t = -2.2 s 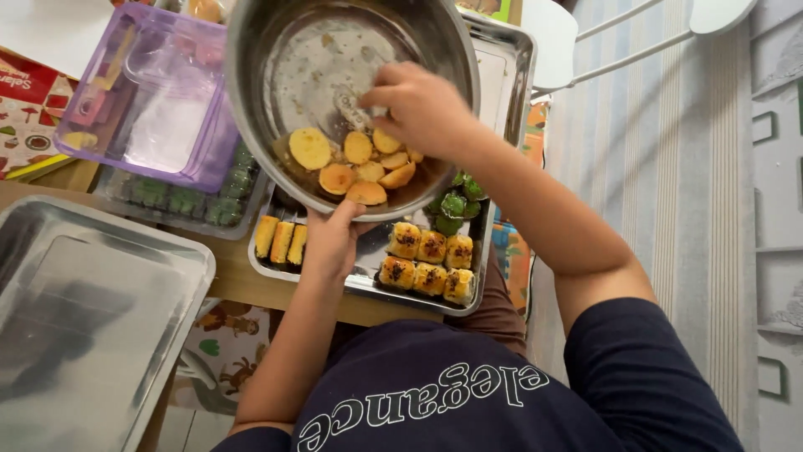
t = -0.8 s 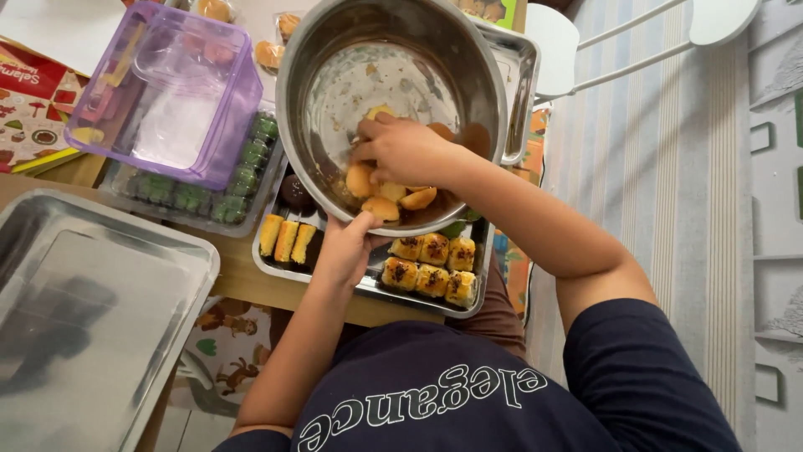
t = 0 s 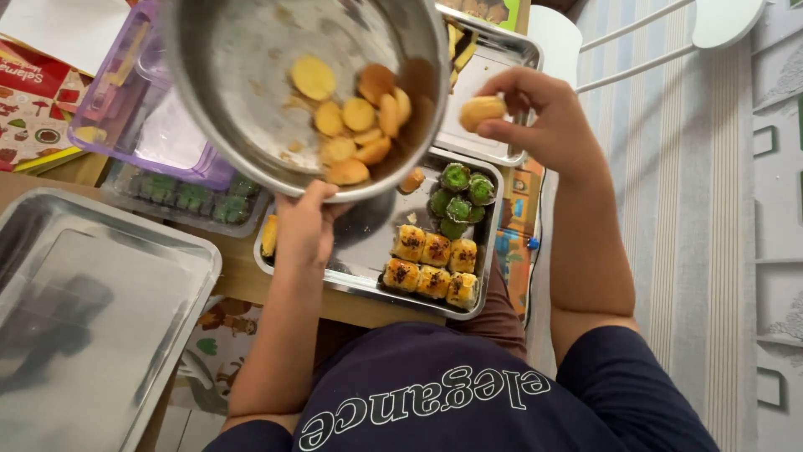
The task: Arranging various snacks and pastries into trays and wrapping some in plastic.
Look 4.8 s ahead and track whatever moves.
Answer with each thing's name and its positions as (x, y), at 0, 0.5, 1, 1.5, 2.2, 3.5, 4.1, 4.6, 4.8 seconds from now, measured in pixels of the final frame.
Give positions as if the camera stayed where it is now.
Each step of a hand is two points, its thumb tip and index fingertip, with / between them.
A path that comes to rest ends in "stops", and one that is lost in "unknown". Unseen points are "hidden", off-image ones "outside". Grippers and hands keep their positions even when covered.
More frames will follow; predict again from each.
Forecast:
stainless steel mixing bowl: (305, 73) (268, 63) (298, 72) (324, 80) (371, 105) (301, 68) (334, 85) (355, 99) (364, 105)
round golden sandwich cookie: hidden hidden hidden hidden hidden (392, 110) (409, 128) (401, 106) (407, 131)
round golden sandwich cookie: (482, 113) (387, 199) (378, 205) hidden hidden (391, 206) (391, 206) hidden hidden
round browned sandwich cookie: (376, 83) (376, 83) (376, 83) (376, 83) (369, 114) (400, 203) hidden hidden hidden
left hand: (330, 190)/(293, 162) (321, 182)/(277, 165) (336, 191)/(293, 171) (347, 204)/(314, 172) (374, 218)/(345, 184) (338, 183)/(296, 168) (356, 204)/(317, 170) (368, 214)/(329, 179) (370, 214)/(329, 177)
right hand: (478, 134)/(481, 99) (383, 216)/(384, 192) (399, 193)/(394, 174) (437, 86)/(434, 79) (378, 121)/(363, 88) (393, 216)/(400, 184) (413, 144)/(432, 95) (412, 116)/(395, 77) (417, 162)/(395, 105)

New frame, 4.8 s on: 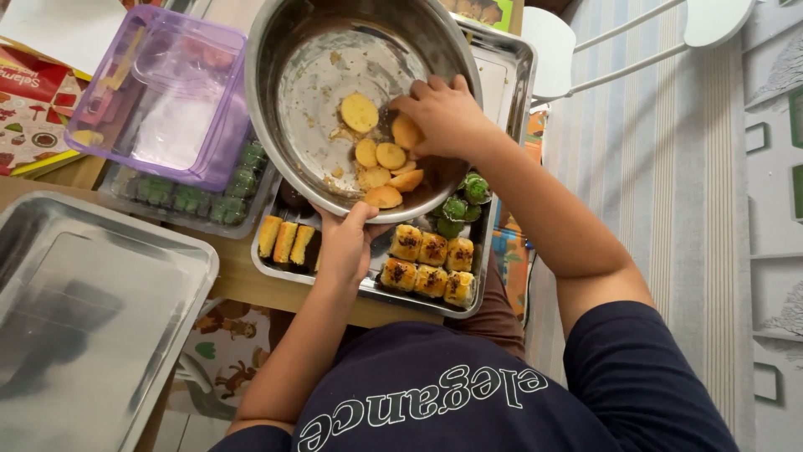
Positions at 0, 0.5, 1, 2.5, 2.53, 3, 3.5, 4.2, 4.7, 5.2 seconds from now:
stainless steel mixing bowl: (364, 103) (356, 102) (363, 102) (452, 59) (464, 63) (514, 87) (519, 89) stops
round golden sandwich cookie: (406, 129) (408, 135) (416, 154) hidden hidden hidden hidden (371, 226) stops
left hand: (370, 213)/(328, 176) (367, 214)/(325, 178) (376, 207)/(321, 179) (426, 135)/(420, 132) (435, 134)/(430, 130) (480, 123)/(479, 129) (476, 103)/(475, 129) (195, 61)/(180, 63) (201, 120)/(184, 104) (202, 123)/(185, 113)
right hand: (417, 161)/(395, 103) (411, 159)/(406, 116) (426, 182)/(414, 139) (368, 239)/(374, 217) (372, 241)/(380, 219) (466, 267)/(464, 234) (473, 249)/(469, 221) (488, 210)/(487, 196) (483, 213)/(479, 197) (479, 214)/(476, 197)

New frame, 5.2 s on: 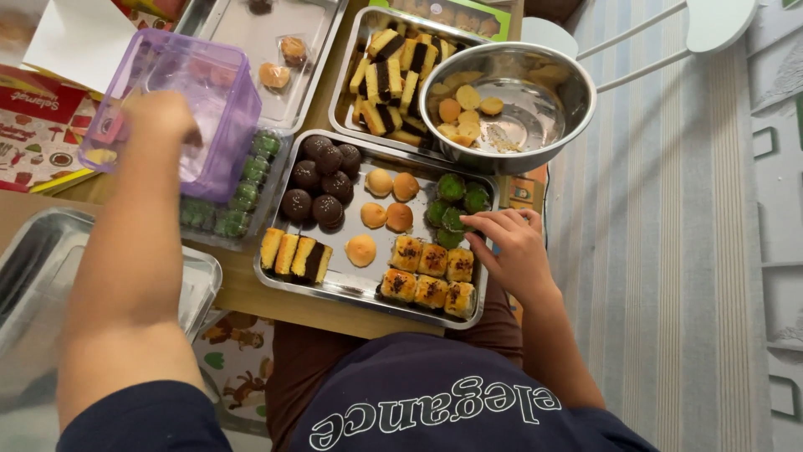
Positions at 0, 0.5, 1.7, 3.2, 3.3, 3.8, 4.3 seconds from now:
small clear plastic bag: (178, 136) (182, 75) (351, 209) (386, 242) (386, 252) (383, 250) (367, 252)
left hand: (199, 151)/(182, 142) (175, 64)/(159, 42) (345, 224)/(349, 220) (372, 239)/(370, 244) (374, 238)/(370, 248) (376, 219)/(378, 235) (363, 208)/(372, 227)
right hand: (468, 237)/(464, 220) (456, 235)/(450, 220) (501, 68)/(520, 80) (394, 217)/(372, 165) (382, 235)/(382, 226) (384, 234)/(387, 231) (380, 247)/(378, 231)

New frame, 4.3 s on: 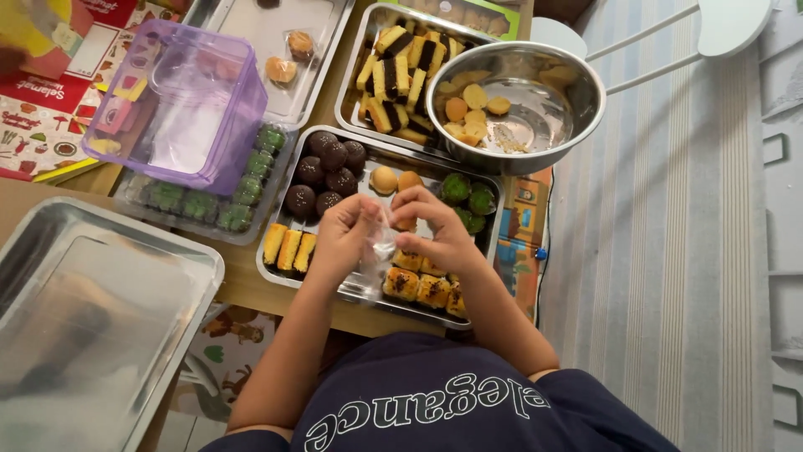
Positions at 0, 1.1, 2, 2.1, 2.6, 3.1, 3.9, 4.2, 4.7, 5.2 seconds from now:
small clear plastic bag: (376, 245) (370, 238) (385, 250) (384, 251) (373, 234) (325, 202) (344, 212) stops
left hand: (373, 201)/(382, 220) (371, 206)/(373, 199) (396, 236)/(396, 239) (394, 238)/(396, 241) (378, 224)/(378, 224) (323, 196)/(322, 195) (347, 203)/(347, 200) (342, 202)/(342, 199) stops
right hand: (389, 240)/(388, 224) (387, 232)/(393, 227) (378, 284)/(371, 280) (377, 280)/(379, 288) (380, 243)/(373, 238) (411, 204)/(411, 195) (369, 267)/(360, 234) (367, 247)/(366, 228) (366, 264)/(365, 231) (372, 258)/(369, 234)

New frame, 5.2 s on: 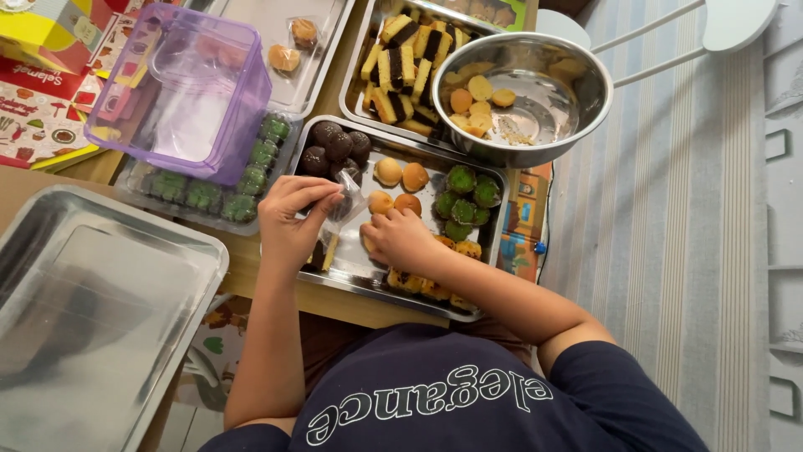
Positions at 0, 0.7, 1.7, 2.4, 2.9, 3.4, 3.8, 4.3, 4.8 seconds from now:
small clear plastic bag: (345, 205) (348, 202) (364, 200) (379, 214) (385, 217) (385, 221) (382, 227) (382, 223) (377, 220)
round golden sandwich cookie: (369, 239) (372, 236) (409, 192) (400, 196) (397, 197) (395, 209) (384, 236) (384, 231) (379, 229)
left hand: (342, 192)/(340, 190) (345, 195)/(343, 193) (356, 200)/(357, 197) (377, 198)/(376, 195) (400, 218)/(386, 182) (391, 209)/(391, 185) (388, 200)/(396, 200) (402, 213)/(405, 201) (400, 232)/(390, 199)
right hand: (374, 252)/(371, 227) (387, 246)/(372, 225) (405, 216)/(402, 163) (394, 214)/(404, 176) (392, 200)/(403, 178) (386, 221)/(387, 194) (380, 237)/(388, 218) (385, 228)/(386, 224) (443, 178)/(452, 160)

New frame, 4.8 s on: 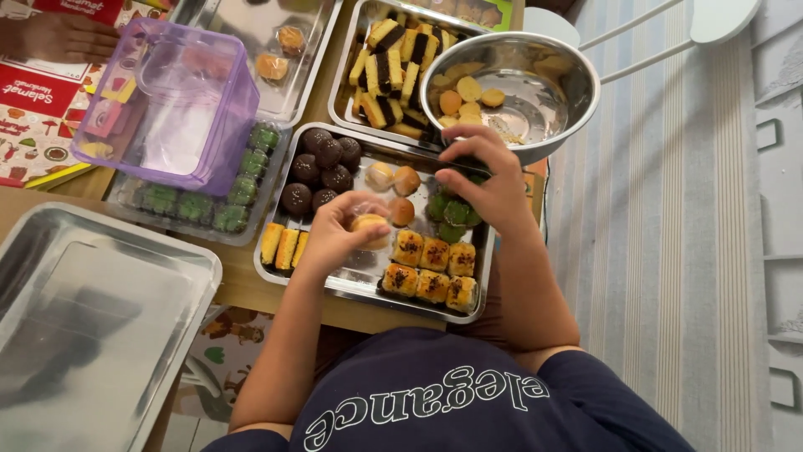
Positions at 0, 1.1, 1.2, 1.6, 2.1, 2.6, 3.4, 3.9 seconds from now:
small clear plastic bag: (370, 222) (379, 205) (381, 206) (387, 225) (392, 219) (373, 226) (388, 210) (322, 92)
round golden sandwich cookie: (369, 230) (379, 216) (381, 219) (388, 235) (395, 229) (388, 235) (388, 210) (319, 90)
left hand: (393, 233)/(382, 201) (366, 199)/(369, 190) (361, 200)/(362, 186) (371, 204)/(372, 195) (397, 231)/(392, 207) (372, 210)/(377, 196) (356, 200)/(373, 197) (341, 219)/(352, 210)
right hand: (433, 178)/(441, 160) (391, 206)/(392, 204) (396, 200)/(399, 203) (405, 197)/(400, 194) (402, 195)/(393, 186) (395, 220)/(376, 225) (388, 221)/(386, 189) (323, 82)/(320, 74)

